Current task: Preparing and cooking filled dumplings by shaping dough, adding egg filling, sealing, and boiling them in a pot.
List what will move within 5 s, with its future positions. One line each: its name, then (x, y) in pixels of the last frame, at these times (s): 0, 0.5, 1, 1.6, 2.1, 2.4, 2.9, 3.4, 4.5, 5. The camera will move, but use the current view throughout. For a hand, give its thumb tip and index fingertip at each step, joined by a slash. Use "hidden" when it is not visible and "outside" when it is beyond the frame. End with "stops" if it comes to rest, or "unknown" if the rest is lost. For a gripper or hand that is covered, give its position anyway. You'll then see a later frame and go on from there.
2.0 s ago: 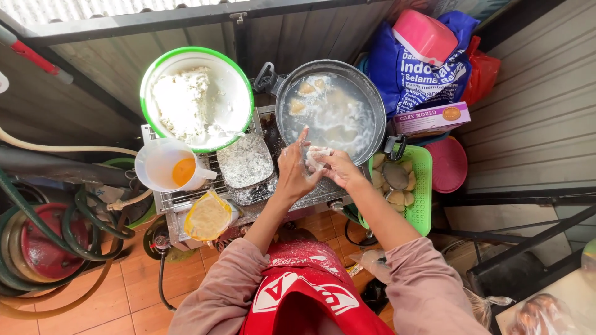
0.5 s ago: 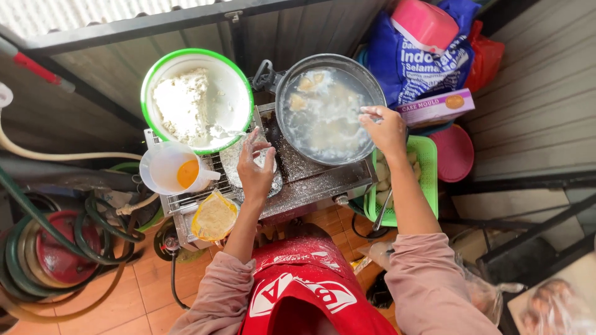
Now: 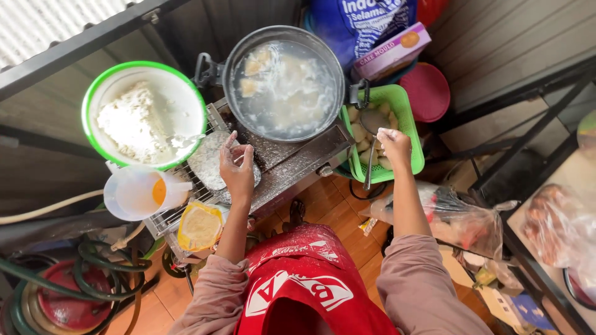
metal mesh skimmer ladle: (374, 132) (375, 131) (376, 131) (379, 128) (385, 124) (387, 125) (411, 95) (324, 54) (312, 57) (315, 60)
left hand: (250, 148)/(234, 133) (262, 146)/(245, 132) (265, 148)/(249, 135) (270, 151)/(254, 136) (264, 150)/(249, 134) (262, 150)/(248, 134) (264, 148)/(250, 132) (248, 149)/(233, 135) stops
right hand: (378, 134)/(380, 130) (370, 168)/(379, 161) (370, 166)/(377, 160) (378, 161)/(387, 159) (388, 157)/(394, 156) (394, 159)/(394, 160) (405, 144)/(404, 143) (360, 105)/(355, 101) (353, 94)/(350, 92) (356, 89)/(353, 89)

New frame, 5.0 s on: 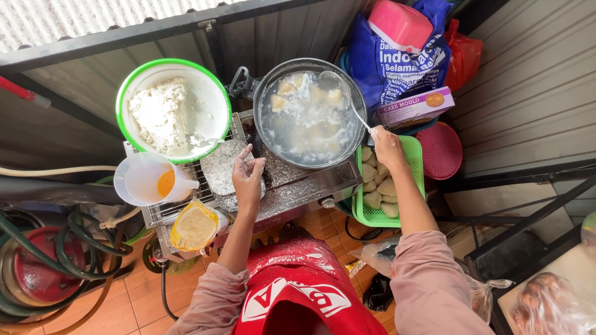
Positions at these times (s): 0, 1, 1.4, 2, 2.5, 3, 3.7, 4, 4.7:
metal mesh skimmer ladle: (343, 98) (328, 104) (325, 102) (320, 110) (321, 107) (323, 102) (348, 114) (346, 120) (356, 104)
right hand: (375, 134)/(372, 133) (364, 135)/(360, 134) (365, 134)/(361, 134) (360, 136)/(354, 140) (359, 137)/(355, 135) (365, 137)/(359, 133) (382, 154)/(379, 152) (384, 159)/(377, 156) (387, 155)/(381, 148)

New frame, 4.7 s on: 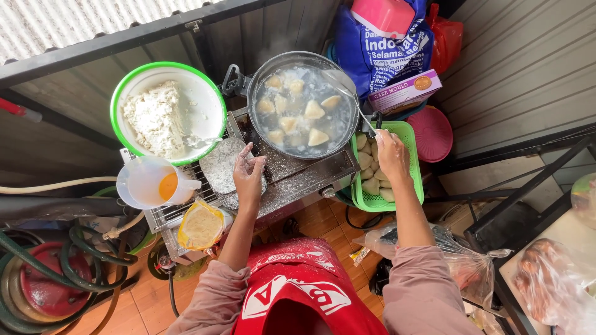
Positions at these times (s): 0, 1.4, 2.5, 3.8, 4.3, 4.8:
metal mesh skimmer ladle: (348, 91) (280, 121) (314, 85) (340, 122) (343, 122) (345, 115)
right hand: (383, 138)/(377, 132) (331, 147)/(325, 140) (354, 130)/(355, 120) (364, 160)/(363, 158) (365, 161)/(364, 158) (372, 155)/(369, 153)

